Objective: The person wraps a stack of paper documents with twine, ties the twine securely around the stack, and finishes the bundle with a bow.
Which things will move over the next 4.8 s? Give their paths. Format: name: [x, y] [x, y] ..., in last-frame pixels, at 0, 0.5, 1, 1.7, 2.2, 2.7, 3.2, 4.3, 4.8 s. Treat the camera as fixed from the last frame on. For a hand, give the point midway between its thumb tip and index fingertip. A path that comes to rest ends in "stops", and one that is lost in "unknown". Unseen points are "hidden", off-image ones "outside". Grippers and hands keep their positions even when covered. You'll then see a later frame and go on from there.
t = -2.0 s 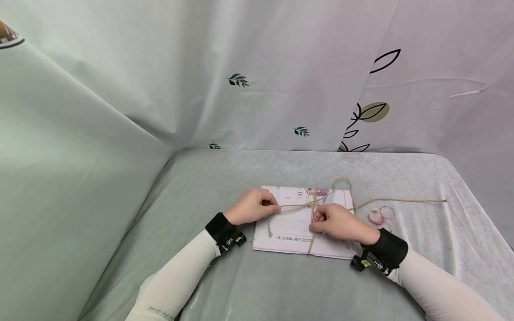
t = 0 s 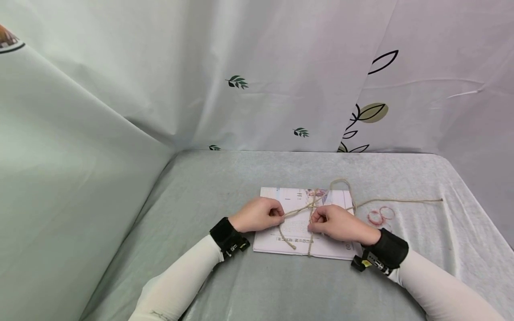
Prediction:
left hand: [280, 221] [284, 223] [285, 224] [283, 223] [286, 224] [286, 224] [286, 220] [292, 221] [293, 223]
right hand: [309, 230] [308, 233] [308, 244] [310, 234] [309, 233] [323, 233] [326, 233] [320, 221] [321, 213]

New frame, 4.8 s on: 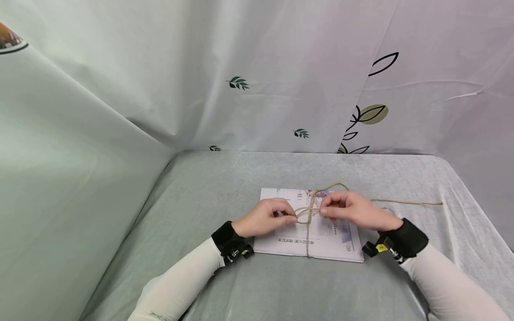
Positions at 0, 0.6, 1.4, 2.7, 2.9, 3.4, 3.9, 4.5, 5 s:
left hand: [293, 223] [284, 208] [280, 207] [245, 217] [237, 211] [275, 226] [266, 234] [257, 233] [256, 243]
right hand: [322, 214] [366, 208] [353, 203] [375, 214] [374, 214] [360, 216] [359, 216] [358, 208] [351, 204]

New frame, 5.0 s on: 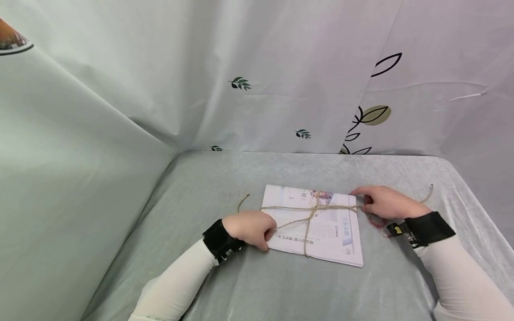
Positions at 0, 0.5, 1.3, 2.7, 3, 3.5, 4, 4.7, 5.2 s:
stack of printed papers: [309, 224] [312, 216] [310, 217] [306, 216] [307, 216] [307, 215] [308, 216] [302, 216] [303, 214]
left hand: [259, 245] [251, 220] [254, 207] [257, 206] [250, 205] [247, 207] [262, 207] [252, 201] [245, 203]
right hand: [354, 205] [366, 218] [362, 231] [353, 222] [360, 225] [361, 222] [346, 219] [355, 225] [362, 225]

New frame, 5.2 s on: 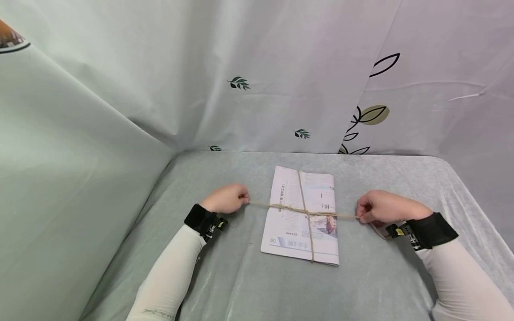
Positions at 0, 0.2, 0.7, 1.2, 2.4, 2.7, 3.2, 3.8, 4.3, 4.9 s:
left hand: [244, 203] [245, 203] [250, 195] [258, 180] [295, 200] [297, 204] [296, 201] [294, 197] [295, 207] [287, 202]
right hand: [360, 224] [359, 217] [351, 202] [342, 193] [317, 184] [311, 194] [309, 203] [310, 202] [310, 202] [317, 200]

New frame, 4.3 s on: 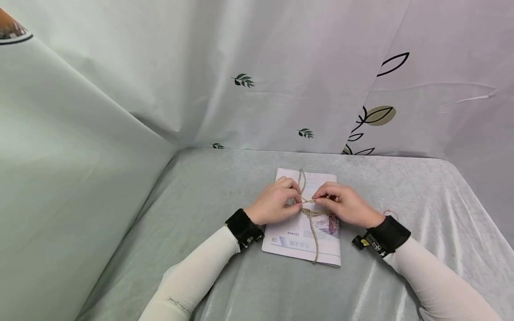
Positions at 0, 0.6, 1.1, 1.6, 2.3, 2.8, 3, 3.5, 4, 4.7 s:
left hand: [298, 207] [290, 202] [274, 196] [256, 197] [249, 208] [265, 223] [264, 221] [259, 212] [255, 213] [255, 213]
right hand: [313, 203] [321, 200] [333, 200] [353, 209] [362, 213] [341, 216] [344, 217] [348, 218] [350, 219] [352, 219]

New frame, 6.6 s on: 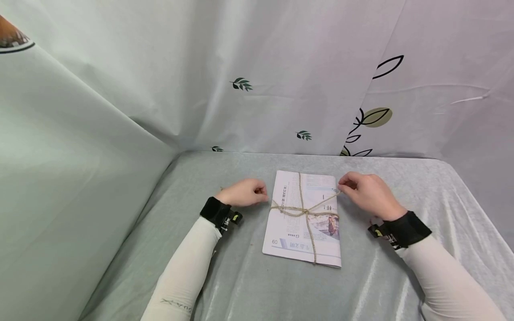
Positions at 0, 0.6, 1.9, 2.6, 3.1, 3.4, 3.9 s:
left hand: [262, 202] [265, 205] [272, 198] [278, 191] [266, 182] [259, 183] [252, 190]
right hand: [339, 188] [326, 184] [303, 196] [305, 193] [306, 197] [303, 199] [298, 211]

